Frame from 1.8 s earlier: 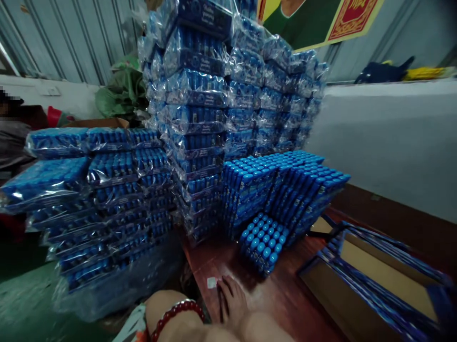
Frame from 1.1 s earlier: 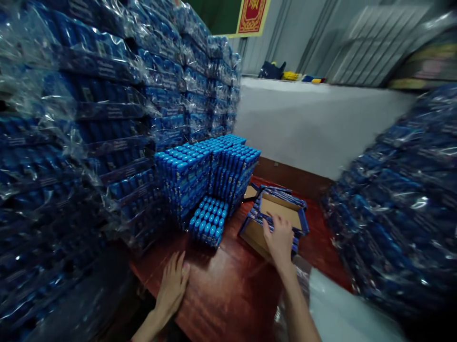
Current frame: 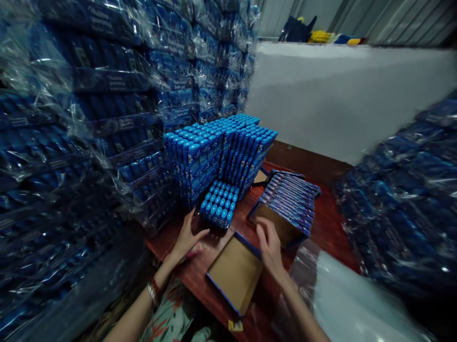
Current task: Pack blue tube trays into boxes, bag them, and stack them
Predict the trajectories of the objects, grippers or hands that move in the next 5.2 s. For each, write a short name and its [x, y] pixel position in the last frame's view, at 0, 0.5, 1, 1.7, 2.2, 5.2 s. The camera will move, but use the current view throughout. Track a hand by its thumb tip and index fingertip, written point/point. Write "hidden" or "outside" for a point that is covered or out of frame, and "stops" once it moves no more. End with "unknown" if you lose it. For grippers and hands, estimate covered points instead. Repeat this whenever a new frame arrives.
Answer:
tray of blue tubes: [219, 202] [224, 211] [238, 270] [249, 280] stops
shallow blue cardboard box: [235, 272] [235, 272] [235, 272] [250, 290] [244, 290] [244, 290]
left hand: [207, 230]/[195, 209] [218, 232]/[210, 202] [225, 297]/[222, 250] [251, 285]/[241, 248] [273, 272]/[267, 251] unknown
right hand: [258, 229]/[255, 222] [243, 197]/[244, 196] [259, 255]/[262, 248] [261, 254]/[260, 241] [295, 340]/[294, 324] unknown

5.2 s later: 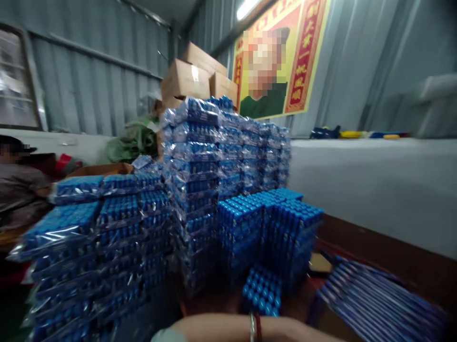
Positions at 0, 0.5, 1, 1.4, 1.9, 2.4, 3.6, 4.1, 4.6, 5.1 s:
clear plastic bag: hidden outside outside outside [338, 332] outside hidden outside outside outside

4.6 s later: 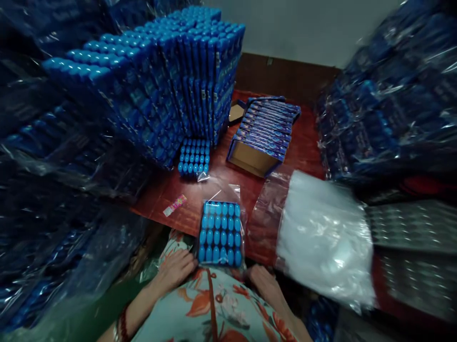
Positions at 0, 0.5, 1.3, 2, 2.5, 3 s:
tray of blue tubes: [221, 234] [221, 209] [212, 208] [190, 206] [194, 216] [202, 212]
shallow blue cardboard box: [221, 238] [220, 216] [208, 226] [189, 215] [190, 231] [197, 235]
clear plastic bag: [221, 226] [222, 211] [223, 195] [209, 181] [214, 185] [223, 196]
left hand: [190, 262]/[195, 265] [201, 238]/[199, 242] [194, 161]/[200, 161] [198, 152]/[210, 158] [201, 153]/[213, 159] [187, 149]/[199, 153]
right hand: [254, 274]/[243, 274] [237, 242]/[238, 246] [272, 158]/[275, 161] unknown

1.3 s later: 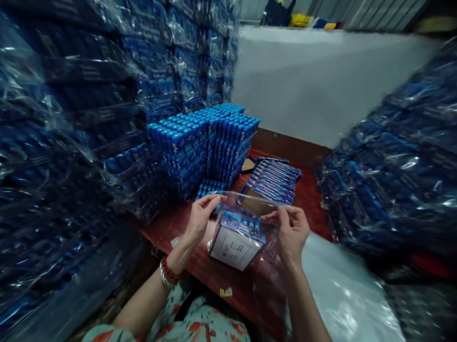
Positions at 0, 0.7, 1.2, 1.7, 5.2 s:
tray of blue tubes: [239, 231] [227, 223] [234, 226] [238, 228] hidden
shallow blue cardboard box: [236, 244] [226, 230] [231, 234] [235, 242] hidden
clear plastic bag: [239, 230] [228, 215] [234, 218] [241, 229] hidden
left hand: [221, 197]/[224, 197] [225, 191]/[231, 196] [228, 192]/[235, 198] [220, 187]/[225, 192] unknown

